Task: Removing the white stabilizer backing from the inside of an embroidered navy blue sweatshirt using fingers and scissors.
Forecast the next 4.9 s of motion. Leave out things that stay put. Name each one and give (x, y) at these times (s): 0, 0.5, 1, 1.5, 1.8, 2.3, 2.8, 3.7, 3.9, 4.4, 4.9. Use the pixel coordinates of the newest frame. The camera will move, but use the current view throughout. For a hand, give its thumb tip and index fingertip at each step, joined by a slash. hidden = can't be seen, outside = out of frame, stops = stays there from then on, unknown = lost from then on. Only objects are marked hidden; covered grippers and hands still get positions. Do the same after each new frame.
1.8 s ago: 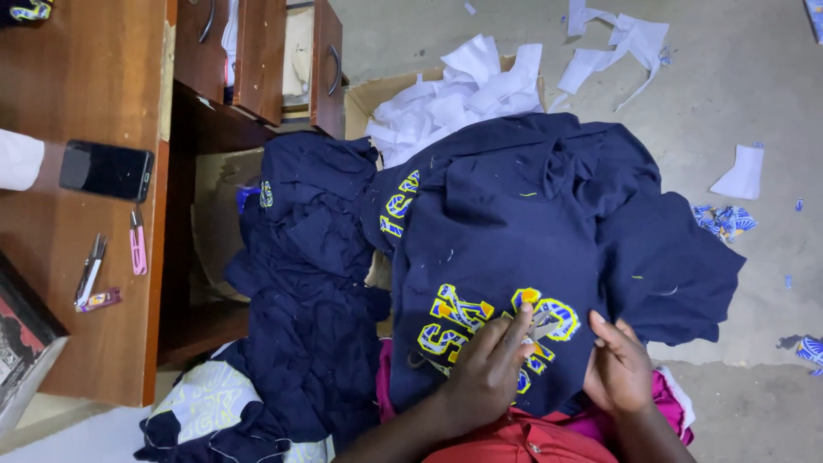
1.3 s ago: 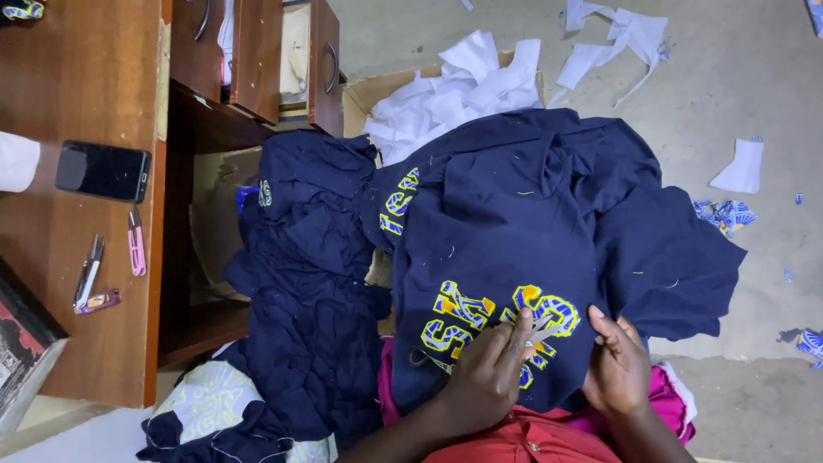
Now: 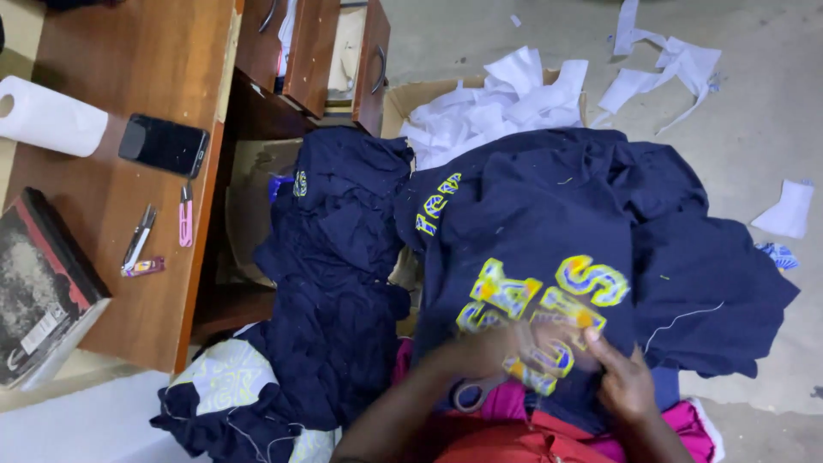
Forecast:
navy sweatshirt with ISK LIONS lettering: (540, 264) (544, 249) (545, 254) (535, 211) (531, 219) (538, 213) (534, 208) (523, 210) stops
small metal thread snips: (503, 290) (440, 249) (383, 213) hidden hidden hidden (409, 244) (446, 274) (445, 265) stops
left hand: (530, 359)/(552, 346) (416, 240)/(393, 216) (412, 204)/(411, 179) (418, 216)/(419, 185) (471, 258)/(474, 243) (467, 256)/(481, 236) (406, 247)/(415, 234) (442, 281)/(442, 264) stops
right hand: (590, 337)/(589, 314) (596, 336)/(584, 315) (611, 347)/(592, 319) (579, 277)/(582, 273) (579, 278)/(583, 275) (583, 278)/(592, 282) (590, 274)/(591, 269) (459, 293)/(462, 224) (459, 292)/(461, 224) (457, 291)/(461, 223) (465, 295)/(476, 219)

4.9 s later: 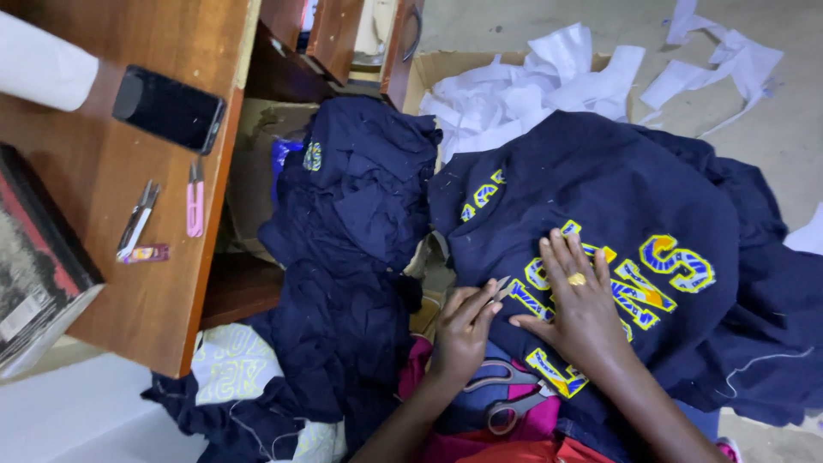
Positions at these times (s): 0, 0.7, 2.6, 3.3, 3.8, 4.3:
navy sweatshirt with ISK LIONS lettering: (599, 239) (604, 241) hidden (617, 231) (620, 226) (626, 226)
small metal thread snips: (498, 291) (541, 307) (228, 283) (664, 251) (679, 243) (674, 250)
left hand: (496, 303)/(497, 285) (534, 323)/(541, 302) (244, 272)/(215, 256) (660, 263)/(669, 237) (671, 256)/(680, 231) (664, 257)/(672, 232)
right hand: (514, 323)/(543, 243) (556, 358)/(593, 284) unknown

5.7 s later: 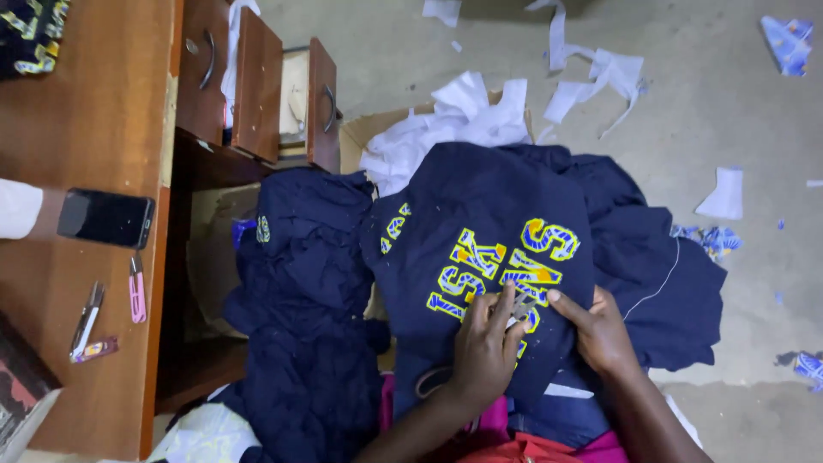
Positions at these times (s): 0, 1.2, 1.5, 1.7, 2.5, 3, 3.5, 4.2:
small metal thread snips: (519, 311) (527, 304) (530, 299) (530, 296) (522, 281) (525, 285) (525, 284) (531, 286)
left hand: (524, 326)/(513, 285) (526, 315)/(523, 288) (523, 308)/(528, 284) (523, 304)/(531, 280) (513, 290)/(534, 279) (512, 287)/(528, 284) (513, 291)/(529, 286) (527, 295)/(540, 282)
right hand: (549, 297)/(543, 280) (555, 302)/(546, 285) (554, 301)/(547, 281) (548, 296)/(552, 290) (532, 283)/(545, 271) (532, 278)/(542, 275) (529, 279)/(542, 282) (562, 269)/(558, 280)

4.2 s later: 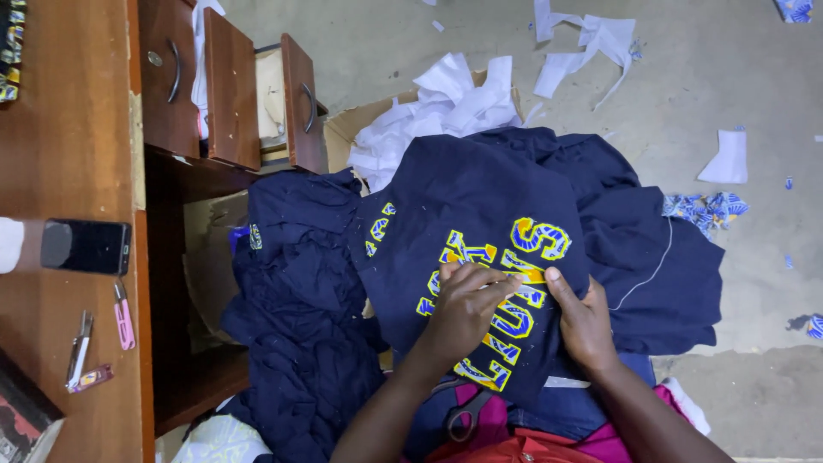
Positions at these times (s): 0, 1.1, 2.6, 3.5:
small metal thread snips: (513, 283) (534, 329) (536, 324) (535, 333)
left hand: (509, 293)/(522, 278) (535, 339)/(524, 321) (531, 335)/(531, 316) (533, 342)/(524, 323)
right hand: (542, 264)/(539, 276) (557, 305)/(560, 292) (559, 309)/(588, 330) (564, 303)/(588, 327)

